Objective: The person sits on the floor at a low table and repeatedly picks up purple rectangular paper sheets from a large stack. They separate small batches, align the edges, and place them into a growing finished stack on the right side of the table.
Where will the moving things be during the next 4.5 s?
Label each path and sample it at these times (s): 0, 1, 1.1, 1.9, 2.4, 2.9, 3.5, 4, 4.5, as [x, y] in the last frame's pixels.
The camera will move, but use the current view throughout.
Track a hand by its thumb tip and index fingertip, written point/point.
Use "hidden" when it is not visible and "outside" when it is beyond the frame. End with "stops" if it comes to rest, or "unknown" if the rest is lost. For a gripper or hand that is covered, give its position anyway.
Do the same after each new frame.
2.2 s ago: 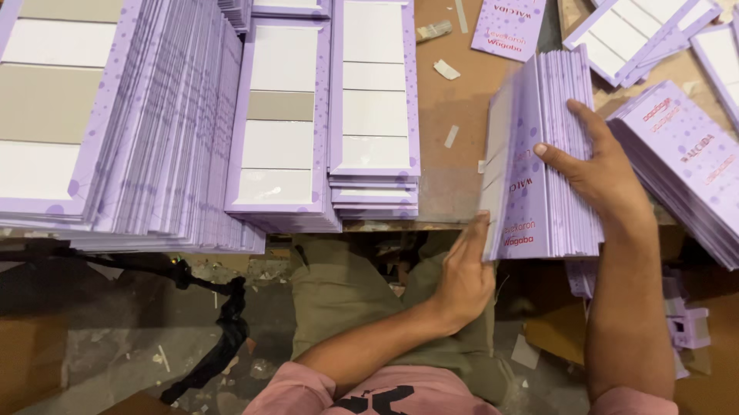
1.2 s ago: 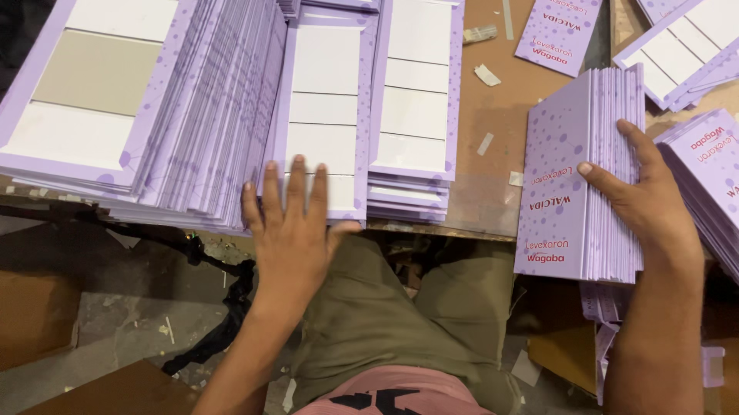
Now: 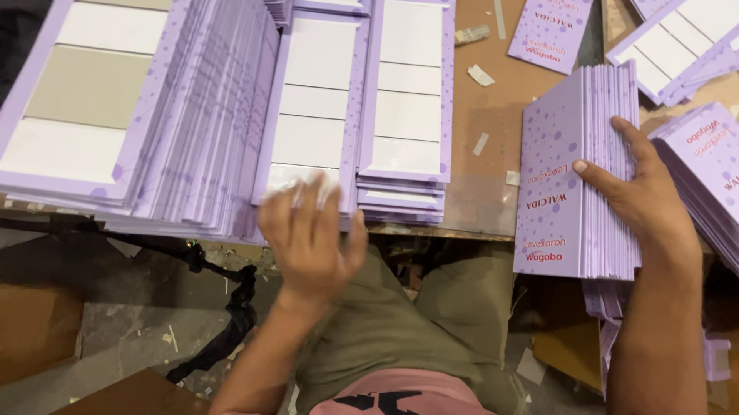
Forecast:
purple card with white panels: [550, 176] [493, 156] [496, 159] [321, 140] [308, 119] [316, 120] [319, 111] stops
left hand: [357, 211]/[334, 185] [487, 230]/[458, 199] [489, 238]/[461, 207] [292, 240]/[267, 245] [289, 220]/[264, 230] [298, 217]/[265, 231] [372, 227]/[368, 237] [385, 237]/[381, 208] [403, 181]/[371, 125]
right hand: [573, 165]/[615, 121] [565, 179]/[614, 128] [568, 177]/[613, 129] [568, 173]/[617, 119] stops

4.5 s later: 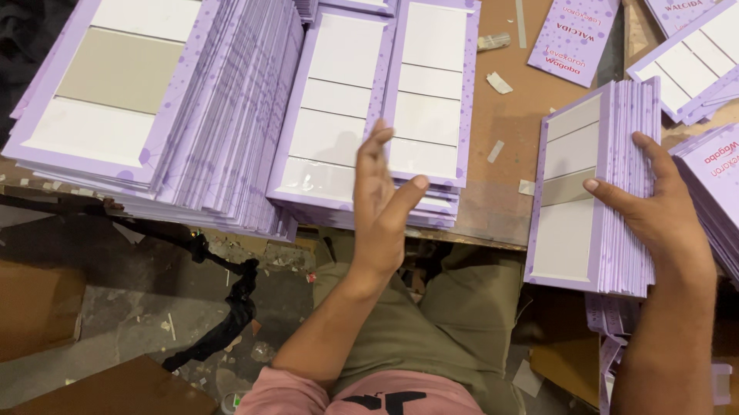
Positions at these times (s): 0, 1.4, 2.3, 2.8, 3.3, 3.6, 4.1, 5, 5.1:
bundle of purple cards: [622, 188] [611, 195] [613, 194] [597, 223] [595, 210] [608, 164] [599, 188] stops
purple card with grey stripe: [568, 187] [562, 187] [538, 174] [605, 180] [602, 174] [641, 183] [385, 133] [360, 134] [360, 134]
purple card with white panels: hidden hidden [565, 191] [554, 232] [566, 120] [565, 154] [557, 188] stops
left hand: [424, 184]/[395, 128] [600, 244]/[567, 187] [538, 238]/[528, 202] [525, 197]/[541, 188] [629, 222]/[666, 200] [693, 219]/[719, 193] [333, 156]/[339, 141] [386, 255]/[391, 243] [404, 242]/[418, 221]
right hand: [587, 186]/[636, 140] [598, 178]/[619, 149] [593, 180]/[621, 150] [636, 172]/[610, 161] [613, 200]/[608, 189] [633, 192]/[633, 167] [580, 172]/[611, 135] [581, 175]/[614, 140] [585, 174]/[618, 140]

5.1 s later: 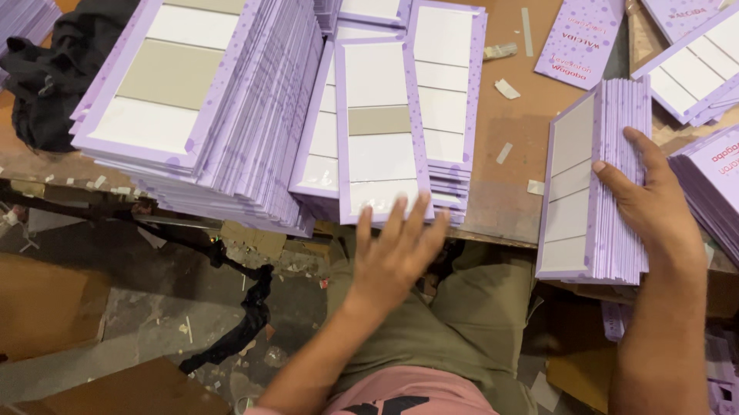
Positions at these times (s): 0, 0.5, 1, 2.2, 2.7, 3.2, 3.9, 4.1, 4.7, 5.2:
purple card with grey stripe: [380, 129] [351, 115] [350, 121] [350, 121] [350, 121] [350, 121] [350, 121] [350, 121] [350, 121] hidden
purple card with white panels: [569, 182] [568, 185] [567, 190] [580, 172] [573, 168] [573, 168] [568, 162] [565, 162] [655, 182] [350, 142]
purple card with white panels: hidden hidden hidden hidden hidden hidden [572, 227] [573, 220] [572, 195] [571, 174]
left hand: [421, 232]/[434, 210] [365, 199]/[376, 165] [392, 198]/[377, 178] [574, 275]/[589, 237] [565, 272]/[576, 236] [569, 272]/[582, 236] [542, 249]/[537, 208] [527, 246]/[525, 208] [501, 272]/[516, 248] [335, 226]/[317, 182]
right hand: [595, 167]/[625, 135] [594, 170]/[621, 138] [591, 172]/[621, 139] [589, 177]/[623, 145] [592, 183]/[625, 147] [584, 187]/[621, 146] [592, 186]/[619, 143] [593, 187]/[620, 143] [603, 186]/[630, 141] [598, 181]/[629, 138]

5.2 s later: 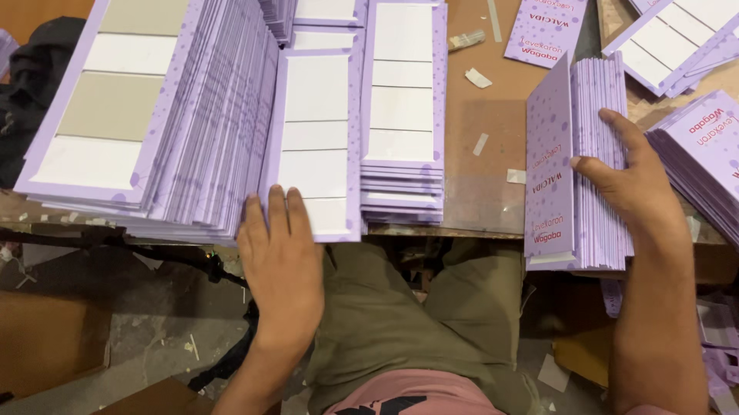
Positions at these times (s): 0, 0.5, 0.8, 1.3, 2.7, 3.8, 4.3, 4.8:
bundle of purple cards: [593, 164] [597, 169] [599, 164] [598, 170] [597, 177] [597, 175] [598, 173] [603, 191]
purple card with white panels: [315, 144] [323, 140] [316, 122] [311, 117] [317, 116] hidden hidden hidden
purple card with white panels: [550, 159] [553, 165] [554, 162] [553, 167] [477, 113] [311, 135] [314, 115] [325, 133]
left hand: [309, 230]/[287, 187] [317, 218]/[339, 185] [359, 232]/[328, 165] [348, 207]/[329, 164] [424, 240]/[448, 241] [296, 221]/[299, 216] [295, 212]/[301, 223] [544, 298]/[541, 251]
right hand: [577, 165]/[606, 118] [579, 169]/[610, 122] [581, 168]/[612, 120] [580, 167]/[611, 120] [573, 184]/[609, 129] [572, 181]/[610, 127] [573, 178]/[613, 127] [592, 172]/[610, 143]

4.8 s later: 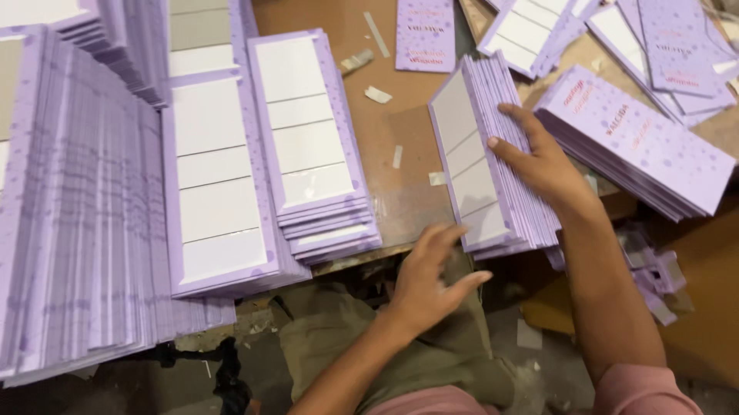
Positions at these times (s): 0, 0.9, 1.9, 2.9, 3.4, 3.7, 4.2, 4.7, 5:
bundle of purple cards: [506, 156] [510, 150] [497, 143] [503, 151] [508, 148] [509, 149] [506, 153] [497, 153] [495, 152]
purple card with white panels: [468, 159] [424, 139] [210, 164] [213, 170] stops
purple card with white panels: hidden [472, 146] [457, 145] [464, 145] [466, 143] [457, 145] [401, 162] [375, 166] [211, 208]
left hand: [480, 276]/[465, 232] [436, 209]/[428, 188] [206, 276]/[194, 238] [478, 276]/[478, 234] [482, 241]/[496, 209] [493, 241]/[499, 205] [440, 239]/[444, 196] [314, 305]/[306, 267] [161, 344]/[129, 318]
right hand: [491, 141]/[500, 109] [484, 153]/[507, 107] [476, 144]/[497, 95] [494, 137]/[498, 104] [497, 139]/[500, 107] [496, 141]/[501, 107] [493, 143]/[499, 108] [483, 147]/[492, 107] [485, 142]/[496, 101]

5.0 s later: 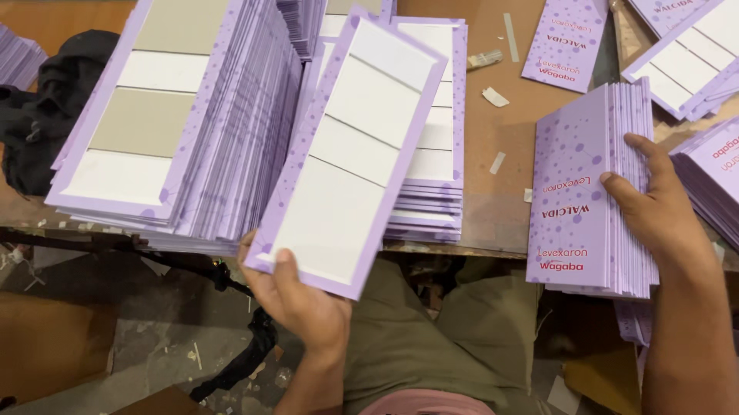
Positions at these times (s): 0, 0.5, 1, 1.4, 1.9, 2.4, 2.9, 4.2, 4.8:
purple card with white panels: [352, 156] [320, 276] [370, 97] [345, 97] [339, 107] [338, 110] [345, 128] [353, 141] [353, 141]
purple card with red lettering: [570, 188] [570, 189] [569, 187] [567, 180] [568, 181] [572, 186] [577, 192] [568, 187] [517, 174]
left hand: [285, 250]/[265, 222] [327, 160]/[318, 157] [438, 16]/outside [390, 121]/[398, 62] [391, 113]/[381, 74] [414, 59]/[401, 15] [402, 51]/[393, 33] [553, 292]/[585, 250] [526, 268]/[557, 236]
right hand: [605, 177]/[629, 140] [598, 183]/[633, 138] [597, 180]/[631, 134] [596, 177]/[630, 133] [598, 178]/[633, 133] [600, 184]/[634, 139] [601, 188]/[634, 142] [601, 186]/[622, 146] [595, 182]/[615, 142]

